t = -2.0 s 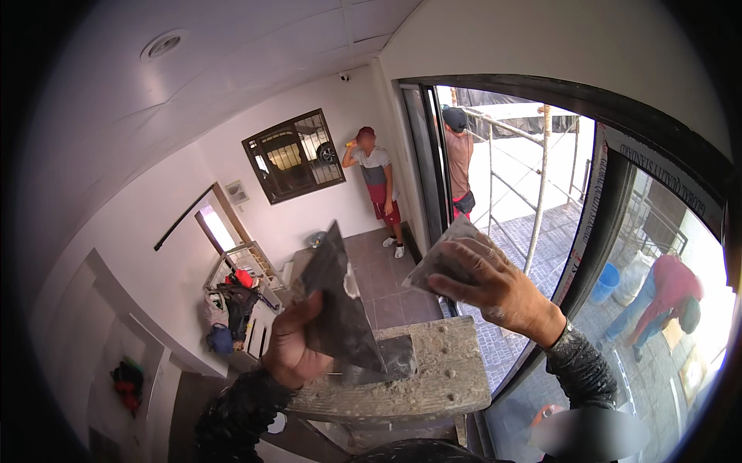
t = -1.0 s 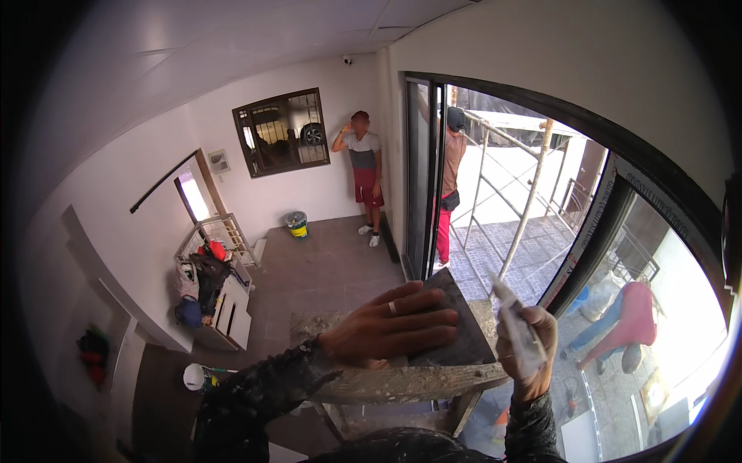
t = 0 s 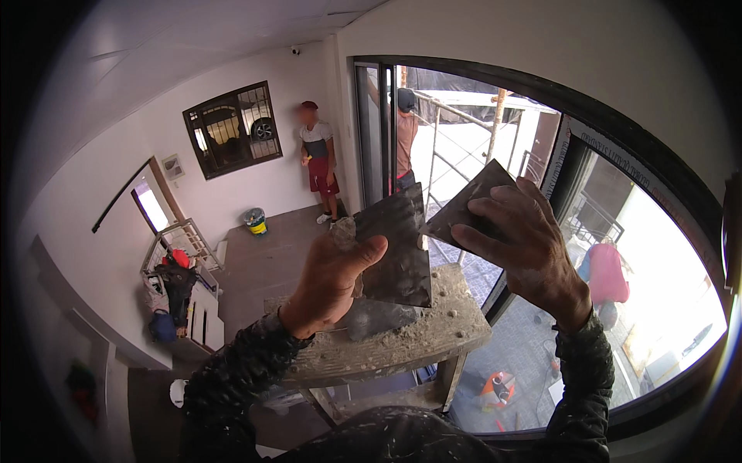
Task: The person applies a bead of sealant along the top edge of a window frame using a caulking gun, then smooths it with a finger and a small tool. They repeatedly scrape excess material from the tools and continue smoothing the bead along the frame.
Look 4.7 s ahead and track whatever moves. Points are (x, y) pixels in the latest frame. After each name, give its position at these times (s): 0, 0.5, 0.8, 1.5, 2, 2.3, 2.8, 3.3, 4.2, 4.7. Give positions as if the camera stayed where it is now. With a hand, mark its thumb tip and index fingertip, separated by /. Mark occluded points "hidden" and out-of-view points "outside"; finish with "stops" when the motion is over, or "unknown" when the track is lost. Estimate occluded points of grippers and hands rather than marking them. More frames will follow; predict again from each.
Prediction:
wide metal putty scraper: (392, 245) (325, 200) (322, 241) (325, 240) (317, 242) (323, 239) (330, 237) (339, 235) (329, 242) (338, 240)
metal putty scraper with black grip: (475, 208) (466, 221) (553, 145) (556, 98) (540, 86) (524, 96) (510, 76) (524, 76) (513, 97) (552, 126)
left hand: (379, 242)/(386, 222) (312, 202)/(310, 192) (314, 234)/(302, 225) (322, 231)/(313, 220) (306, 238)/(298, 230) (314, 236)/(307, 228) (327, 224)/(320, 214) (333, 229)/(322, 214) (323, 238)/(315, 223) (331, 235)/(321, 216)
right hand: (501, 245)/(462, 239) (494, 236)/(472, 229) (547, 159)/(554, 144) (551, 100)/(561, 94) (517, 71)/(550, 85) (505, 95)/(532, 93) (491, 69)/(527, 79) (530, 66)/(524, 73) (532, 101)/(521, 89) (577, 138)/(567, 121)

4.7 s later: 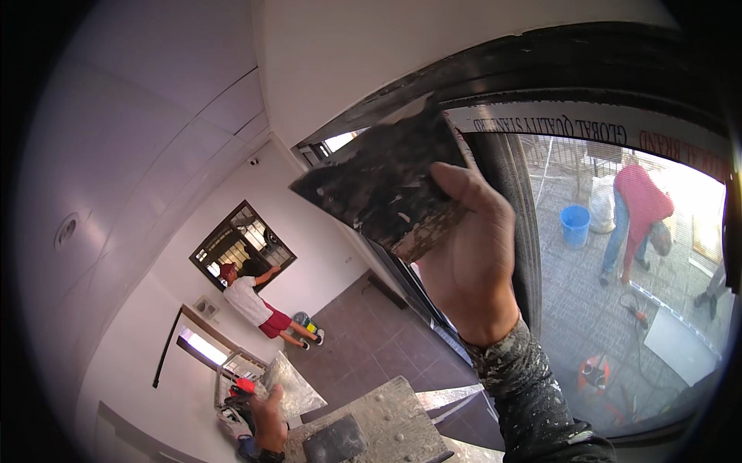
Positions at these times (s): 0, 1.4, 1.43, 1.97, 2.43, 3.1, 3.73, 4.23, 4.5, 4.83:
wide metal putty scraper: (291, 387) (291, 392) (291, 391) (291, 388) (290, 389) (290, 387) (287, 441) (302, 458) (279, 376) (298, 378)
metal putty scraper with black grip: (388, 179) (361, 161) (359, 154) (436, 115) (369, 145) (476, 98) outside (317, 354) (322, 316) (325, 324)
left hand: (280, 388)/(270, 371) (278, 392)/(276, 381) (278, 391)/(276, 381) (278, 386)/(273, 374) (278, 389)/(271, 376) (279, 388)/(273, 375) (266, 442)/(286, 422) (277, 447)/(298, 432) (267, 380)/(276, 360) (278, 373)/(292, 358)
right hand: (444, 161)/(418, 138) (393, 152)/(377, 138) (388, 141)/(375, 130) (508, 98)/(470, 71) (405, 128)/(377, 122) (562, 85)/(535, 59) outside (337, 375)/(317, 354) (315, 318)/(318, 306) (330, 326)/(335, 328)

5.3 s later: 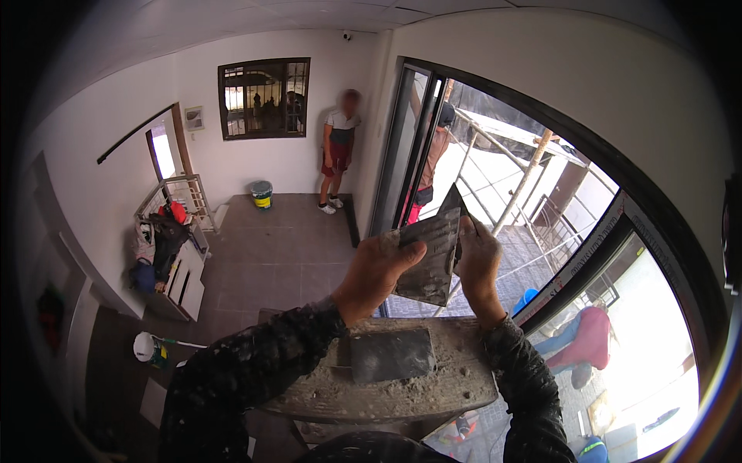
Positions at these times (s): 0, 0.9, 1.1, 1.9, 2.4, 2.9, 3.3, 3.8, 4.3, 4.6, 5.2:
wide metal putty scraper: (428, 257) (422, 240) (422, 238) (423, 240) (425, 242) (416, 233) (399, 213) (411, 219) stops
metal putty scraper with black grip: (454, 214) (456, 209) (457, 207) (459, 201) (453, 214) (465, 196) (493, 266) (466, 288) (460, 279) (468, 283) (461, 286)
left hand: (421, 245)/(425, 246) (419, 240)/(419, 240) (417, 239)/(418, 236) (419, 239)/(419, 237) (423, 240)/(425, 234) (415, 232)/(415, 235) (389, 214)/(400, 218) (402, 224)/(410, 231) (407, 231)/(410, 228) (408, 231)/(410, 226) (407, 232)/(406, 221)
right hand: (464, 217)/(460, 218) (459, 197)/(459, 194) (463, 194)/(460, 194) (464, 199)/(463, 198) (457, 206)/(461, 213) (481, 191)/(477, 193) (516, 266)/(501, 257) (483, 282)/(472, 279) (481, 282)/(472, 281) (483, 279)/(480, 288) (476, 281)/(474, 292)

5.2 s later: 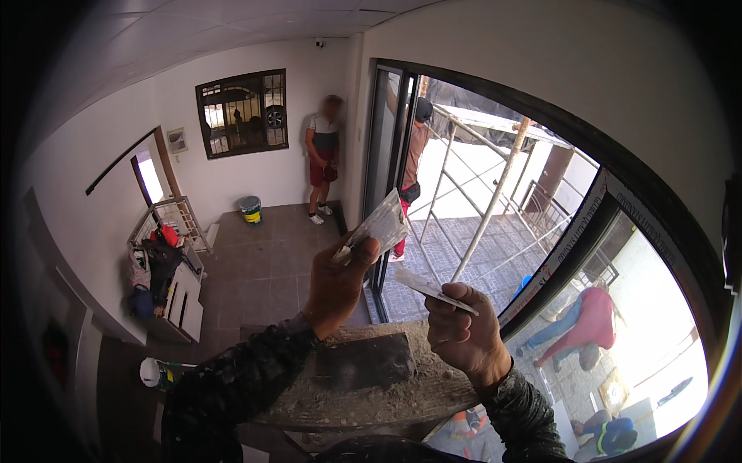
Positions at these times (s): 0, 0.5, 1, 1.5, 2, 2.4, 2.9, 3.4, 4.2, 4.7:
wide metal putty scraper: (380, 227) (382, 230) (383, 232) (384, 234) (372, 223) (379, 258) (402, 265) (403, 287) (376, 226) (317, 266)
metal putty scraper with black grip: (435, 292) (440, 290) (441, 289) (442, 287) (435, 284) (442, 266) (531, 264) (458, 265) (492, 289) (567, 186)
left hand: (374, 243)/(376, 230) (378, 246)/(379, 234) (380, 248)/(379, 235) (380, 249)/(377, 229) (367, 239)/(369, 240) (383, 268)/(389, 239) (401, 285)/(411, 258) (382, 269)/(398, 253) (379, 214)/(378, 198) (308, 254)/(310, 249)
right hand: (451, 285)/(448, 297) (454, 284)/(458, 299) (456, 283)/(459, 298) (459, 282)/(455, 293) (451, 277)/(456, 296) (468, 262)/(441, 267) (556, 261)/(533, 244) (473, 292)/(447, 276) (509, 301)/(493, 296) (578, 191)/(568, 186)

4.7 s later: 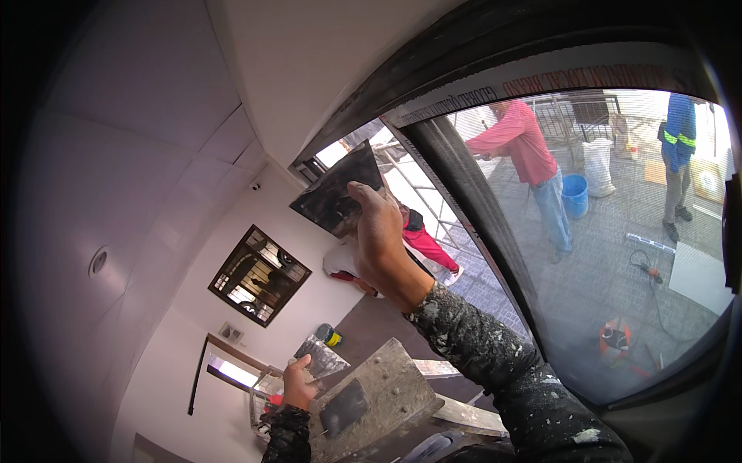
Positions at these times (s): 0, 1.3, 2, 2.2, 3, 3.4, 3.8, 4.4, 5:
metal putty scraper with black grip: (342, 193) (293, 121) (339, 128) (397, 124) (350, 175) (332, 130) (409, 99) (370, 159) (348, 124)
left hand: (307, 356)/(309, 352) (321, 357)/(323, 352) stops
right hand: (352, 185)/(350, 187) (251, 129)/(262, 125) (373, 103)/(360, 109) (432, 111)/(410, 111) (378, 157)/(362, 157) (360, 110)/(353, 116) (472, 89)/(458, 84) (468, 146)/(424, 140) (377, 101)/(355, 98)

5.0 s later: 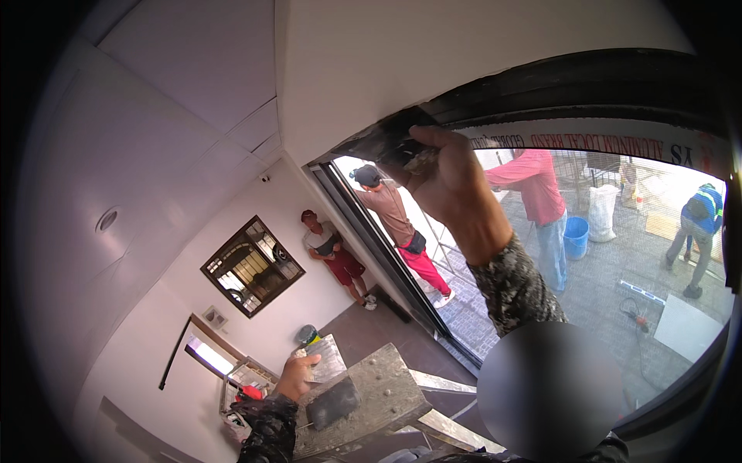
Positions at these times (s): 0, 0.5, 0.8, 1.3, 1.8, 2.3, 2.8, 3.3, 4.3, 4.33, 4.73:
wide metal putty scraper: (323, 358) (307, 337) (313, 335) (298, 292) (320, 341) (324, 340) (325, 337) (324, 341) stops
metal putty scraper with black grip: (388, 141) (393, 264) (343, 305) (358, 278) (383, 169) (365, 145) (373, 141) (381, 133) (374, 137) (366, 140) (381, 132)
left hand: (317, 355)/(320, 349) (298, 333)/(302, 320) (290, 326)/(306, 305) (290, 291)/(289, 267) (311, 342)/(308, 332) (316, 340)/(312, 328) (314, 336)/(311, 324) (315, 341)/(310, 326) stops
right hand: (418, 126)/(398, 118) (422, 295)/(395, 266) (382, 324)/(332, 322) (397, 293)/(348, 299) (383, 186)/(381, 175) (353, 147)/(374, 128) (357, 154)/(372, 133) (362, 150)/(380, 127) (356, 149)/(386, 121) (350, 151)/(379, 122) (366, 146)/(395, 120)

